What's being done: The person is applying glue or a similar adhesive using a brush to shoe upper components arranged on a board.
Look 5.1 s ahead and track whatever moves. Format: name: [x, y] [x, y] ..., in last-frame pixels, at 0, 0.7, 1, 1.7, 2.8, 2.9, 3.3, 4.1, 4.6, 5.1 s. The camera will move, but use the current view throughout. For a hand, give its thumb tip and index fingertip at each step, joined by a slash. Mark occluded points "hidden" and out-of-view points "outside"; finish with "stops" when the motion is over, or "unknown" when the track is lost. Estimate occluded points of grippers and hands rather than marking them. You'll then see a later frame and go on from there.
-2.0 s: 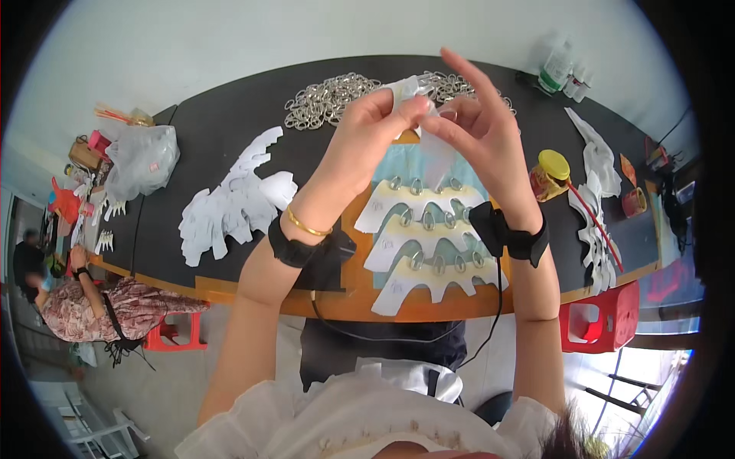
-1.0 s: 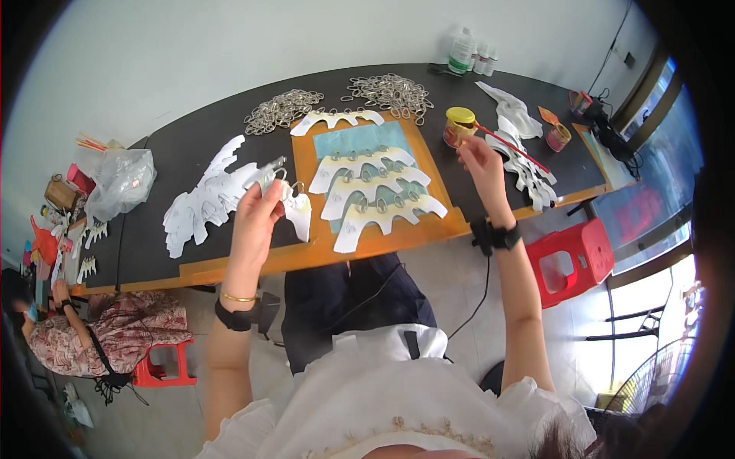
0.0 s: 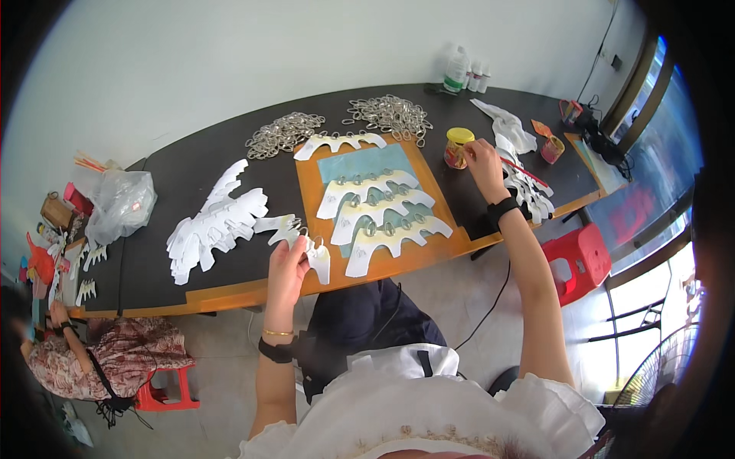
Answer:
left hand: [301, 237]/[305, 234] [296, 243]/[299, 239] [296, 241]/[299, 239] [293, 242]/[301, 243] [303, 253]/[312, 253] stops
right hand: [467, 152]/[468, 150] [470, 152]/[471, 147] [470, 151]/[470, 147] [491, 121]/[486, 116] [474, 152]/[475, 115] [476, 154]/[476, 114] [477, 152]/[467, 114] [475, 164]/[475, 160] [468, 160]/[470, 162] [468, 158]/[468, 160]

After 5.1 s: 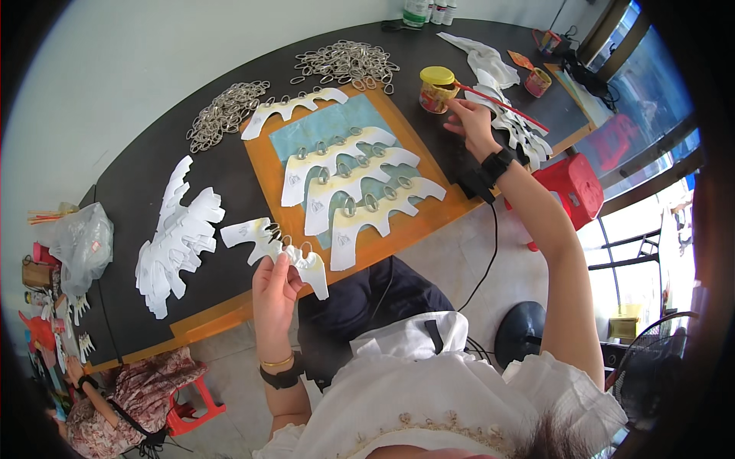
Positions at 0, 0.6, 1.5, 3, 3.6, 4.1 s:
white shoe upper piece with metal rings: [277, 248] [277, 248] [278, 251] [280, 249] [282, 260] [298, 273]
left hand: [279, 256]/[289, 254] [280, 256]/[290, 252] [284, 258]/[294, 255] [285, 258]/[295, 255] [294, 268]/[301, 283] [316, 283]/[318, 301]
right hand: [448, 102]/[447, 104] [467, 107]/[460, 103] [460, 103]/[452, 105] [457, 95]/[461, 100] [404, 234]/[403, 220] [343, 275]/[339, 257]

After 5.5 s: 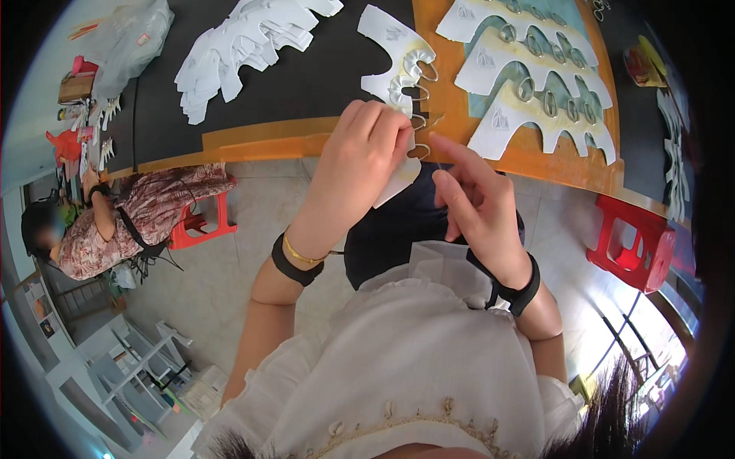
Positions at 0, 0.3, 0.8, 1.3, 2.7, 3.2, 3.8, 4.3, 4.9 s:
left hand: [400, 140]/[402, 135] [397, 143]/[397, 135] [394, 139]/[399, 129] [404, 143]/[402, 134] [397, 131]/[401, 124] [392, 141]/[404, 132] [389, 157]/[407, 139] stops
right hand: [442, 181]/[436, 148] [445, 163]/[459, 106] [445, 148]/[451, 100] [457, 135]/[466, 83] [432, 159]/[425, 138] [464, 165]/[433, 139] [469, 165]/[448, 142] [445, 162]/[442, 133] [434, 177]/[411, 150]

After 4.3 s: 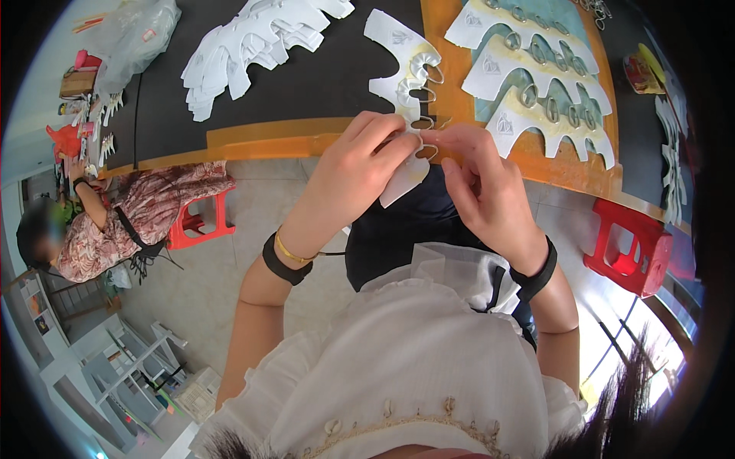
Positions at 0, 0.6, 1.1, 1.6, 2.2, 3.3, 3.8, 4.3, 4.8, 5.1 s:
left hand: [396, 157]/[412, 144] [397, 159]/[410, 144] [397, 163]/[409, 145] [391, 155]/[402, 141] [393, 159]/[405, 146] [402, 166]/[407, 150] [394, 148]/[401, 137] [470, 201]/[487, 173] [484, 197]/[495, 158] [416, 139]/[425, 112]
right hand: [452, 165]/[451, 136] [441, 179]/[419, 152] [431, 184]/[403, 149] [451, 175]/[446, 144] [434, 174]/[418, 139] [428, 153]/[411, 116] [490, 135]/[489, 105] [516, 148]/[515, 136] [552, 152]/[541, 130] [476, 133]/[478, 106]

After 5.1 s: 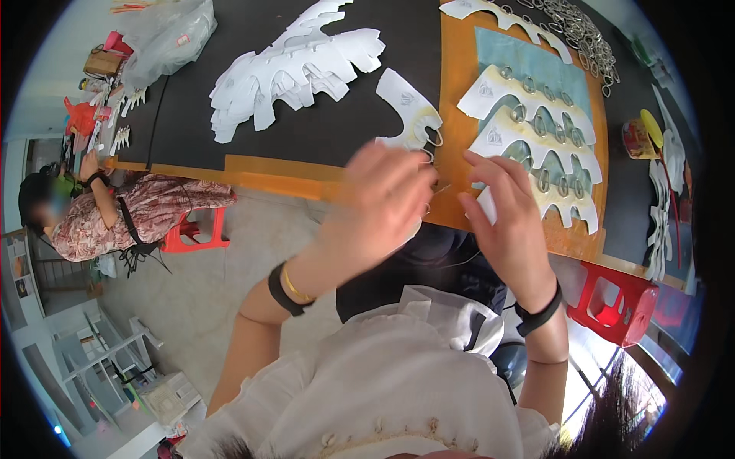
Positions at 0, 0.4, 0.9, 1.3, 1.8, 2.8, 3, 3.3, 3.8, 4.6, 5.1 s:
white shoe upper piece with metal rings: [411, 140] [406, 173] [414, 169] [416, 164] [403, 162] [383, 135] stops
white wiping cloth: [673, 143] [673, 143] [673, 143] [673, 143] [673, 143] [673, 143] [668, 145] hidden hidden [464, 308] [447, 244]
left hand: [418, 198]/[429, 176] [393, 163]/[416, 139] [403, 167]/[420, 143] [401, 159]/[419, 134] [387, 139]/[401, 119] [330, 117]/[334, 97] [314, 140]/[318, 121] [300, 154]/[302, 135] [393, 204]/[408, 182] [473, 282]/[475, 275] [439, 210]/[434, 180]
right hand: [471, 198]/[475, 176] [429, 193]/[432, 173] [440, 177]/[437, 150] [439, 165]/[441, 134] [478, 202]/[481, 192] [687, 187]/[689, 176] [672, 167]/[673, 158] unknown

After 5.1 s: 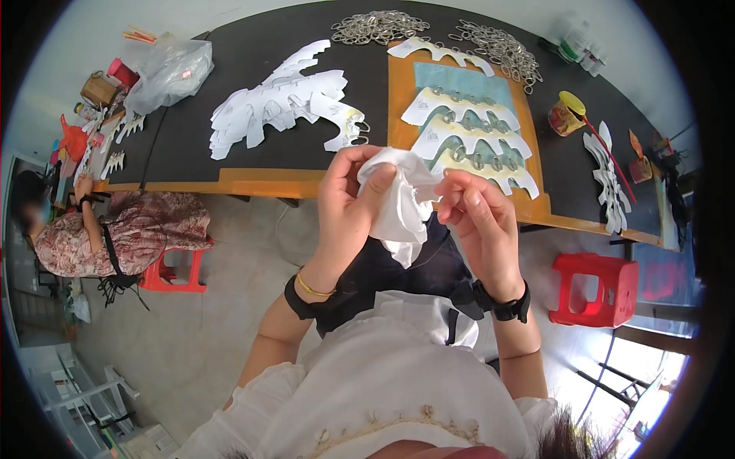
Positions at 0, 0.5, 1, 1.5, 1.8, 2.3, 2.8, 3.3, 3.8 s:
white wiping cloth: [402, 204] [387, 214] [390, 208] [402, 225] [389, 219] [366, 205] [362, 214] stops
left hand: [389, 167]/[383, 155] [386, 176]/[386, 167] [378, 163]/[378, 151] [401, 195]/[404, 189] [347, 171]/[356, 166] [321, 161]/[358, 148] [286, 179]/[314, 163] [344, 194]/[348, 196] [339, 180]/[358, 181]
right hand: [467, 195]/[442, 174] [416, 222]/[399, 187] [438, 213]/[411, 181] [447, 234]/[416, 201] [506, 213]/[457, 182] [465, 178]/[451, 134] [430, 180]/[444, 117] [417, 174]/[420, 121] [393, 213]/[375, 188]

